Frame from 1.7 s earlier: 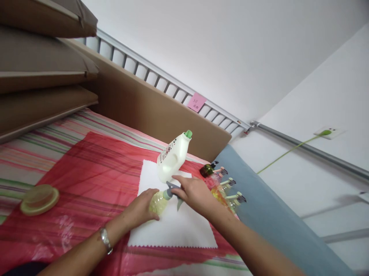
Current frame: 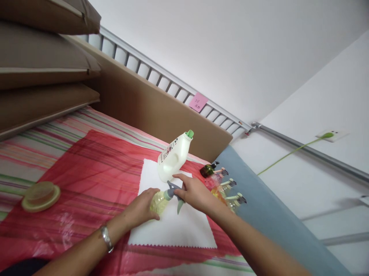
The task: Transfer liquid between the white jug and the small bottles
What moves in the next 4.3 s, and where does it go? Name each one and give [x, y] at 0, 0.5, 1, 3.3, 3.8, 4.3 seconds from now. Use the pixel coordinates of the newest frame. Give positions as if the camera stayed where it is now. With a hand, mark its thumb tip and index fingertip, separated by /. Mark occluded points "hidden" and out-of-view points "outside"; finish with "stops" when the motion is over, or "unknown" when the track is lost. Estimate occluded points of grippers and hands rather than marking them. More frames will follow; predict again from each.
small clear yellow bottle: [159, 202] [157, 201] [149, 217] [259, 237] stops
gray and green trigger spray head: [175, 192] [176, 193] [185, 217] [272, 223] stops
left hand: [158, 218]/[161, 191] [157, 217]/[161, 191] [153, 229]/[165, 206] unknown
right hand: [176, 191]/[173, 176] [178, 185]/[176, 178] [184, 212]/[170, 203] [268, 219]/[266, 211] [251, 241]/[254, 216] [233, 239]/[254, 214]

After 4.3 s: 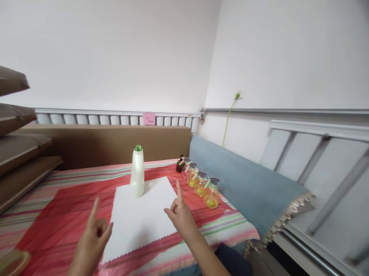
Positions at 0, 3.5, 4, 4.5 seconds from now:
white jug with green spout: [137, 173] hidden hidden [131, 198]
small clear yellow bottle: [212, 198] [216, 192] [219, 195] [199, 221]
gray and green trigger spray head: [213, 182] [215, 179] [222, 182] [200, 202]
right hand: [168, 209]/[178, 183] [207, 195]/[220, 188] [211, 196]/[225, 190] [191, 230]/[200, 212]

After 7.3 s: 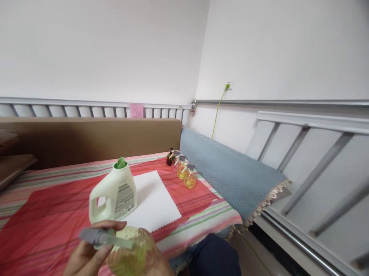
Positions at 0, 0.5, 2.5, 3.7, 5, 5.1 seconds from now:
white jug with green spout: [116, 195] [116, 195] [129, 192] [134, 199] stops
small clear yellow bottle: [131, 253] [130, 253] [176, 201] [185, 175] [169, 166] [164, 167]
gray and green trigger spray head: hidden [69, 222] [101, 188] [123, 175] [119, 178] [117, 180]
right hand: [146, 243]/[128, 232] [143, 249]/[129, 241] [185, 201]/[179, 198] [192, 168]/[190, 166] [171, 172]/[164, 155] [166, 175]/[156, 159]

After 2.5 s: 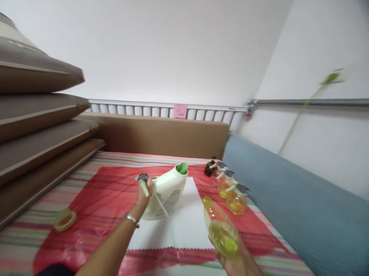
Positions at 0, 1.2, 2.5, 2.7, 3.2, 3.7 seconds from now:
white jug with green spout: [165, 193] [170, 203] [168, 203] [168, 203] [157, 202] [154, 200]
small clear yellow bottle: [221, 230] [240, 201] [225, 186] [217, 185] [214, 172] [192, 230]
gray and green trigger spray head: [144, 182] [164, 176] [160, 178] [158, 179] [135, 177] [121, 183]
left hand: [153, 178]/[157, 181] [172, 179]/[170, 190] [170, 180]/[170, 191] [168, 181]/[168, 191] [142, 179]/[149, 185] [130, 181]/[140, 185]
right hand: [237, 236]/[226, 227] [256, 196]/[250, 191] [226, 195]/[217, 168] [220, 197]/[207, 171] [226, 173]/[222, 160] [208, 231]/[200, 221]

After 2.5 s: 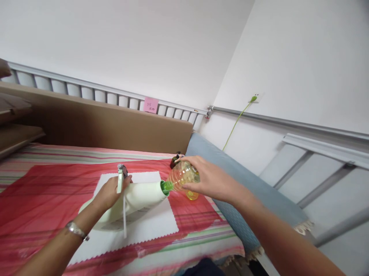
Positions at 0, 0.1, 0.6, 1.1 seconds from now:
white jug with green spout: [130, 201] [129, 201] [115, 201] [112, 200]
small clear yellow bottle: [183, 177] [177, 177] [176, 166] [152, 222]
gray and green trigger spray head: [122, 175] [119, 176] [88, 176] [66, 186]
left hand: [133, 176]/[132, 187] [130, 177]/[131, 187] [98, 177]/[107, 184] [81, 181]/[95, 185]
right hand: [184, 185]/[179, 162] [179, 188]/[170, 165] [185, 166]/[184, 154] [166, 220]/[161, 212]

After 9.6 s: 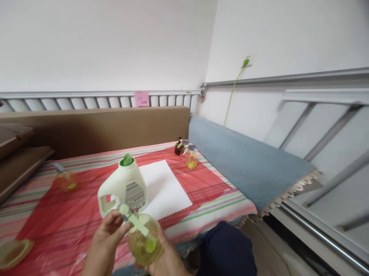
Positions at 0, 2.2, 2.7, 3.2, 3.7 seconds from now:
white jug with green spout: [126, 190] [129, 191] [141, 185] [147, 183] [148, 184]
small clear yellow bottle: [145, 241] [168, 224] [187, 166] [190, 155] [188, 150]
gray and green trigger spray head: [130, 216] [95, 180] [118, 166] [129, 163] [130, 164]
left hand: [131, 223]/[129, 211] [102, 180]/[111, 178] [125, 168]/[132, 169] [135, 166]/[139, 167] [135, 166]/[139, 167]
right hand: [162, 226]/[143, 222] [176, 214]/[164, 221] [196, 161]/[193, 156] [193, 150]/[194, 147] [189, 147]/[192, 140]

